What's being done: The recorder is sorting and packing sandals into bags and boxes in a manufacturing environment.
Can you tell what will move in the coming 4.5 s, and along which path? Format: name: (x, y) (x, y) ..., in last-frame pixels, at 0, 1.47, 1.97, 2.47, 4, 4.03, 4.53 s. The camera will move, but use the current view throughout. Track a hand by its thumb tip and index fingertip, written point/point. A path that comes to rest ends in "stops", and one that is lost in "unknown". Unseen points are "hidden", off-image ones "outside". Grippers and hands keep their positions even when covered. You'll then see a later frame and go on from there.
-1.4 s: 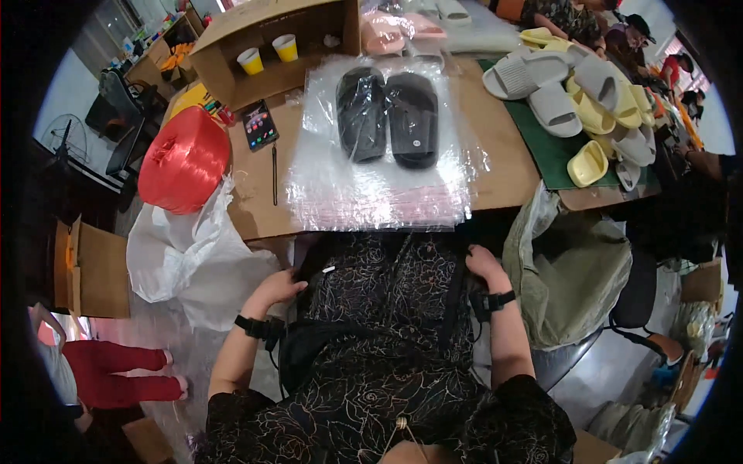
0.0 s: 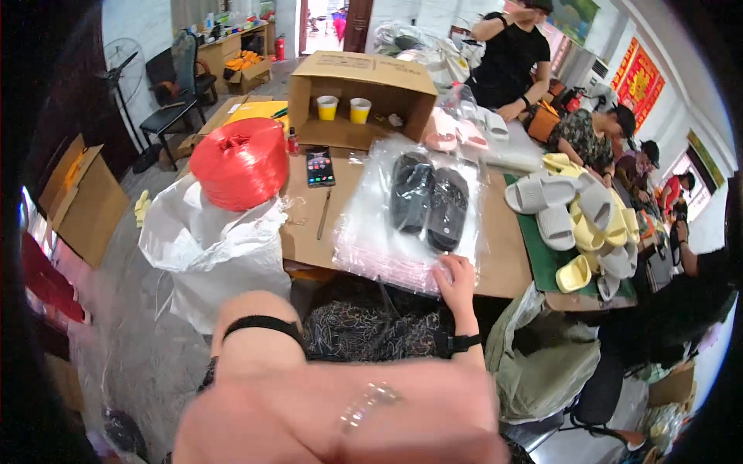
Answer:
black sandals in a clear plastic bag: (428, 201) (428, 201) (428, 201) (428, 201) (428, 204) (429, 206) (427, 219)
stack of clear plastic bags: (401, 238) (401, 238) (401, 238) (401, 238) (413, 241) (415, 242) (415, 255)
right hand: (435, 271)/(443, 260) (433, 271)/(442, 260) (435, 271)/(444, 261) (436, 271)/(447, 261) (462, 235)/(466, 252) (461, 238)/(467, 252) (463, 253)/(462, 254)

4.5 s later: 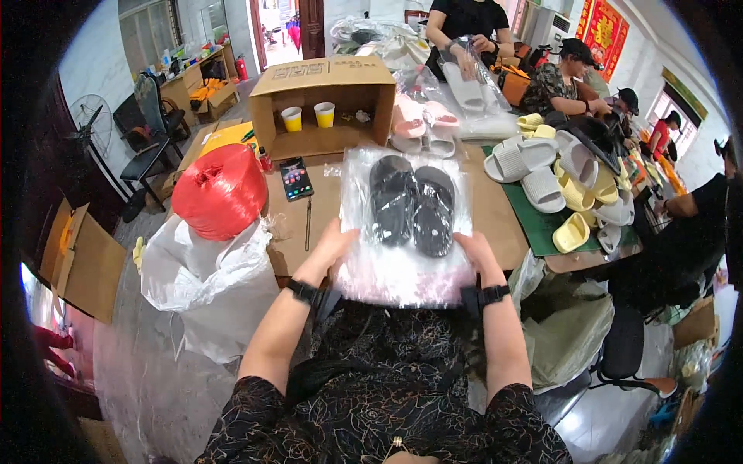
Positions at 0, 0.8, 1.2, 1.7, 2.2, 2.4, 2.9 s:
black sandals in a clear plastic bag: (411, 208) (402, 219) (400, 215) (449, 243) (553, 309) hidden hidden
stack of clear plastic bags: (404, 246) (439, 253) stops
left hand: (358, 231)/(352, 220) (377, 241)/(369, 209) (373, 236)/(360, 205) (374, 241)/(356, 210) (381, 240)/(362, 210) (381, 242)/(362, 210) (375, 245)/(357, 212)
right hand: (454, 234)/(454, 235) (391, 222)/(416, 220) (397, 204)/(403, 208) (470, 243)/(472, 249) (555, 318)/(550, 314) (542, 308)/(538, 310) (548, 240)/(558, 236)

